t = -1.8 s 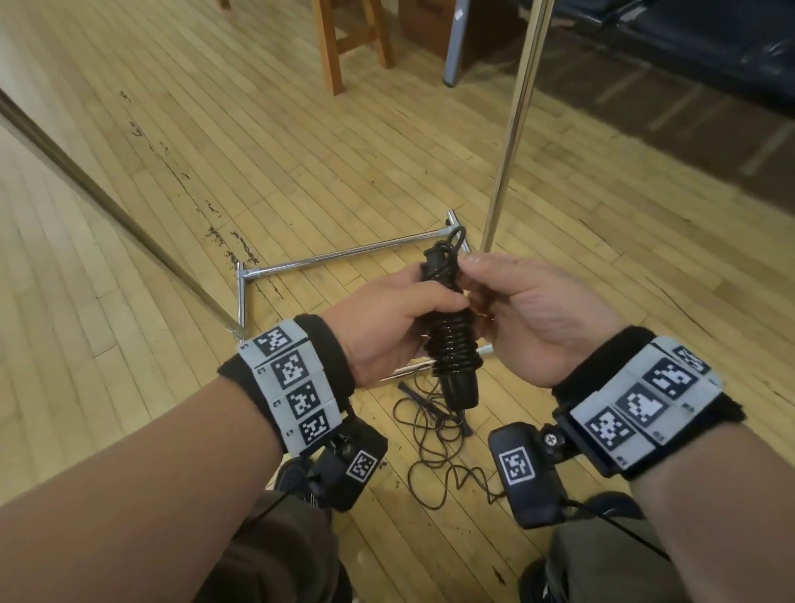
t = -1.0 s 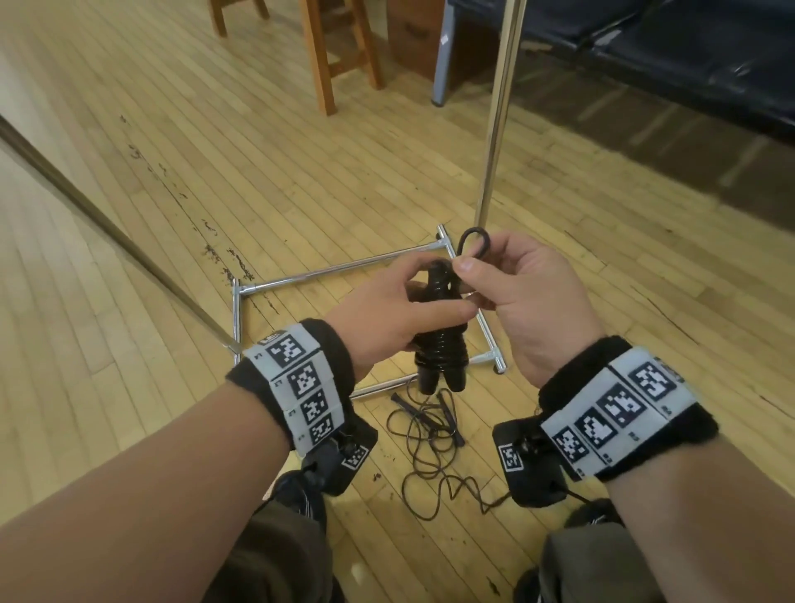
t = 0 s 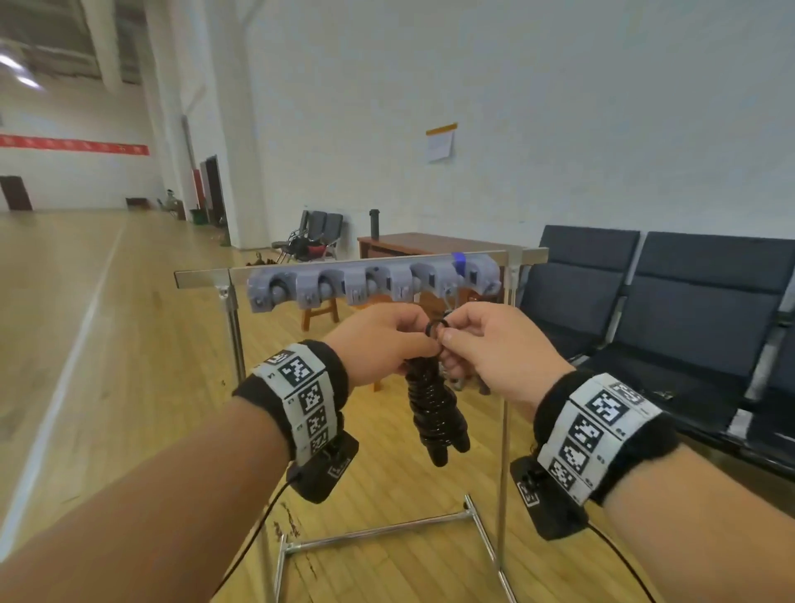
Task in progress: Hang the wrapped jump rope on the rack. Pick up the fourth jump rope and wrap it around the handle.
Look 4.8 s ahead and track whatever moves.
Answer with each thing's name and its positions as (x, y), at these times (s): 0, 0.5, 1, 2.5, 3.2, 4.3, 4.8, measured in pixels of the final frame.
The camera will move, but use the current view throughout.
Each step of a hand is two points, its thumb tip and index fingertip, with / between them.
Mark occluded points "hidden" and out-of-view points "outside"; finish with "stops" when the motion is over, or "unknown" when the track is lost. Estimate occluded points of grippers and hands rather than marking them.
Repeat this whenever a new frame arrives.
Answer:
thick black jump rope: (434, 400) (416, 363) (416, 355) hidden hidden (402, 347) (402, 347)
left hand: (438, 348)/(430, 351) (416, 291)/(413, 304) (398, 296)/(403, 302) outside outside (480, 595)/outside (484, 523)/(479, 522)
right hand: (442, 331)/(437, 334) (422, 298)/(416, 312) (415, 298)/(408, 305) outside outside (485, 588)/(490, 594) (573, 550)/(549, 532)

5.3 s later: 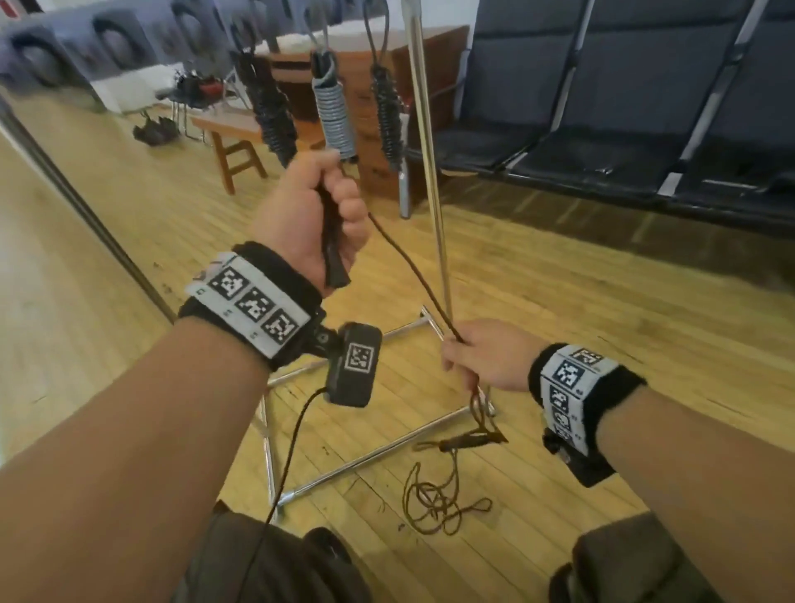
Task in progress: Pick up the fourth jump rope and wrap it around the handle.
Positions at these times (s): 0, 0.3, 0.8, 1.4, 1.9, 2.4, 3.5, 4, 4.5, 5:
thin brown jump rope with slim black handles: (457, 361) (471, 395) (460, 393) (450, 398) (432, 366) (462, 377) (463, 389) (436, 372) (455, 365) (456, 393)
left hand: (341, 157)/(328, 179) (400, 282)/(413, 249) (431, 307)/(423, 329) (412, 316)/(420, 308) (388, 285)/(390, 303) (415, 311)/(425, 302) (429, 328)/(440, 322) (363, 280)/(366, 297) (422, 324)/(432, 315) (396, 305)/(394, 324)
right hand: (441, 343)/(446, 367) (466, 348)/(465, 368) (437, 326)/(443, 347) (440, 345)/(446, 362) (461, 358)/(468, 374) (452, 352)/(460, 367) (453, 352)/(463, 369) (475, 371)/(486, 389) (456, 362)/(472, 379) (472, 366)/(483, 382)

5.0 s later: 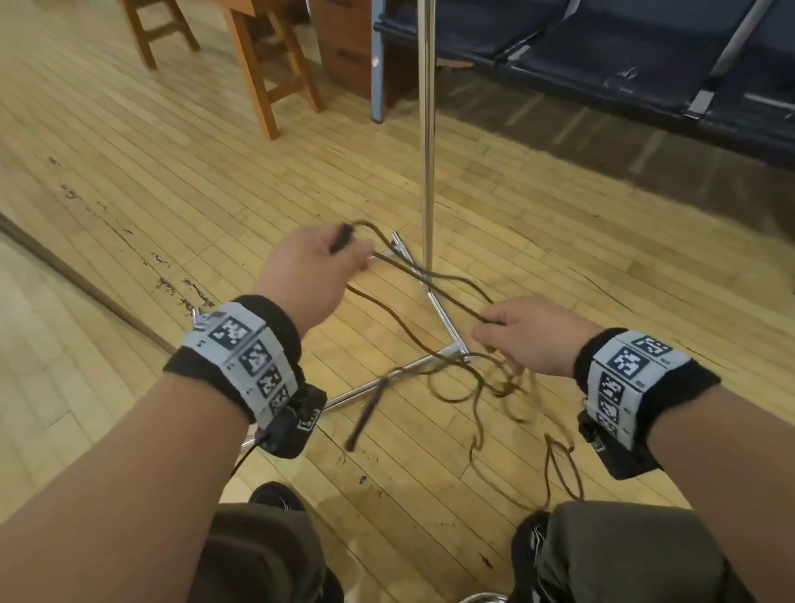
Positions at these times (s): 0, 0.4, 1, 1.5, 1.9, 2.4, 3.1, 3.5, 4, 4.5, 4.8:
thin brown jump rope with slim black handles: (445, 358) (406, 337) (429, 347) (326, 334) (402, 346) (384, 327) (372, 338) (431, 348) (411, 335) (410, 329) (417, 332)
left hand: (370, 237)/(366, 265) (303, 227)/(308, 236) (436, 274)/(427, 282) (278, 224)/(268, 217) (433, 300)/(438, 284) (412, 260)/(402, 279) (342, 282)/(359, 266) (467, 314)/(456, 310) (439, 289)/(423, 298) (441, 281)/(432, 284) (441, 283)/(439, 296)
right hand: (472, 327)/(485, 348) (497, 311)/(504, 339) (441, 260)/(436, 289) (507, 368)/(518, 388) (440, 300)/(454, 327) (473, 337)/(475, 349) (472, 337)/(459, 323) (448, 347)/(441, 353) (466, 311)/(454, 334) (485, 287)/(465, 288) (472, 266)/(450, 279)

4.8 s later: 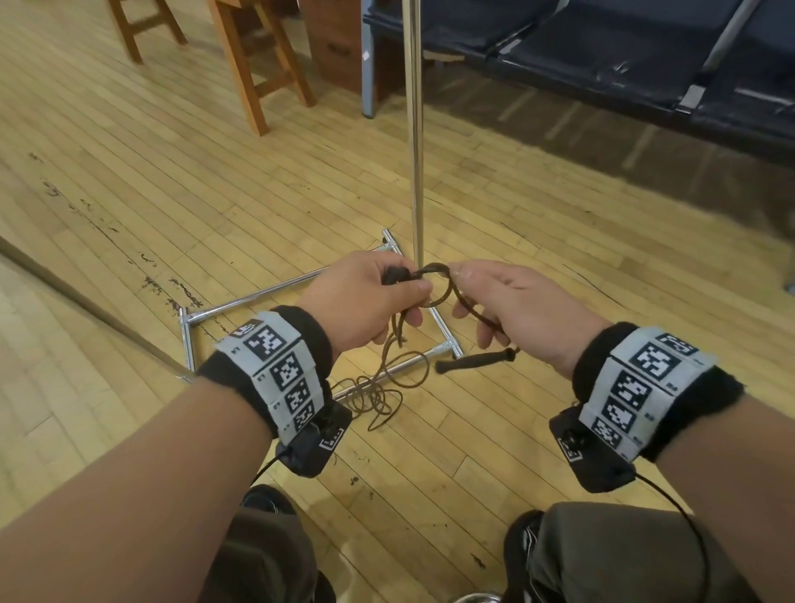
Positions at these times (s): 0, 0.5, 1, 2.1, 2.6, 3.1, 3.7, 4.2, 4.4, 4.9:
thin brown jump rope with slim black handles: (401, 333) (406, 319) (407, 339) (429, 345) (430, 341) (414, 374) (397, 305) (438, 279) (443, 327) (425, 340)
left hand: (426, 282)/(425, 295) (421, 253)/(427, 271) (430, 247)/(429, 274) (405, 278)/(410, 263) (488, 298)/(479, 297) (452, 256)/(451, 297) (353, 201)/(364, 196) (418, 238)/(411, 237) (443, 344)/(420, 317) (413, 356)/(404, 352)
right hand: (457, 264)/(435, 277) (463, 278)/(454, 309) (440, 286)/(442, 300) (491, 283)/(492, 305) (486, 243)/(477, 252) (430, 330)/(415, 309) (416, 309)/(398, 308) (466, 250)/(467, 285) (447, 288)/(453, 319) (443, 326)/(473, 338)

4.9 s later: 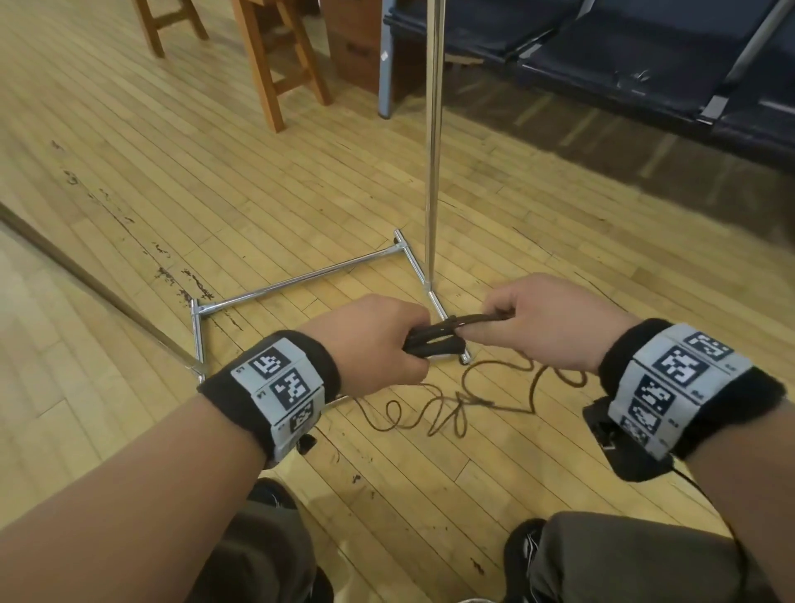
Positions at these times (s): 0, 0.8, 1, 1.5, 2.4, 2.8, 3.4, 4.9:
thin brown jump rope with slim black handles: (437, 342) (371, 310) (397, 320) (415, 336) (446, 367) (453, 297) (466, 331) (481, 285)
left hand: (425, 358)/(416, 353) (344, 277)/(329, 286) (406, 332)/(389, 332) (410, 358)/(388, 351) (434, 374)/(426, 374) (450, 311)/(440, 320) (460, 354)/(454, 358) (449, 301)/(392, 262)
right hand: (457, 329)/(486, 343) (544, 365)/(547, 324) (447, 349)/(443, 266) (437, 324)/(437, 327) (456, 307)/(455, 318) (472, 292)/(475, 331) (478, 290)/(488, 322) (481, 255)/(481, 309)

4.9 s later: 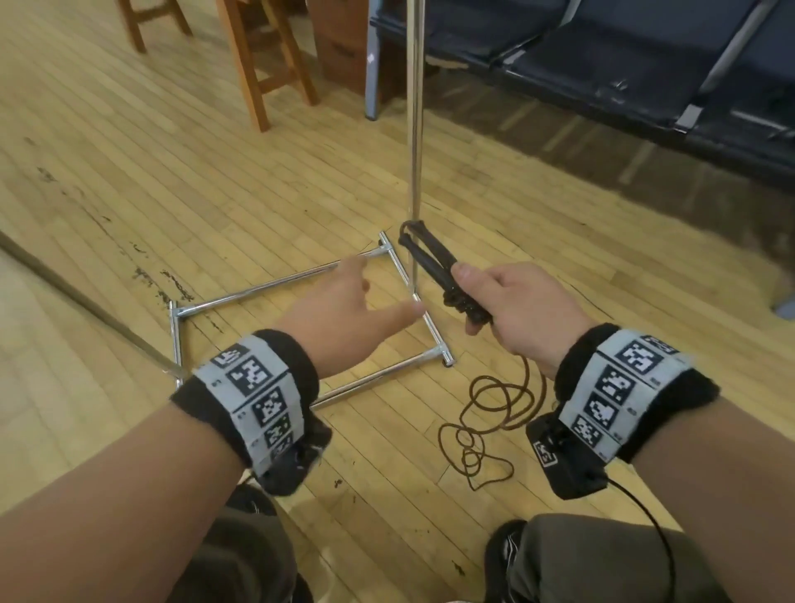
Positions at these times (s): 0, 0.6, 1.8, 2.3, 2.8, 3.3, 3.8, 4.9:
thin brown jump rope with slim black handles: (457, 288) (425, 298) (392, 306) (418, 343) (378, 304) (423, 401) (372, 291) (405, 311)
left hand: (425, 304)/(370, 265) (440, 254)/(451, 327) (408, 342)/(404, 338) (454, 330)/(416, 372) (405, 301)/(399, 323) (404, 422)/(399, 422) (390, 316)/(394, 308) (415, 337)/(418, 327)
right hand: (456, 259)/(457, 312) (422, 285)/(442, 336) (425, 361)/(434, 374) (457, 385)/(458, 316) (431, 370)/(441, 419) (427, 365)/(451, 373) (417, 380)/(417, 405) (431, 375)/(444, 402)

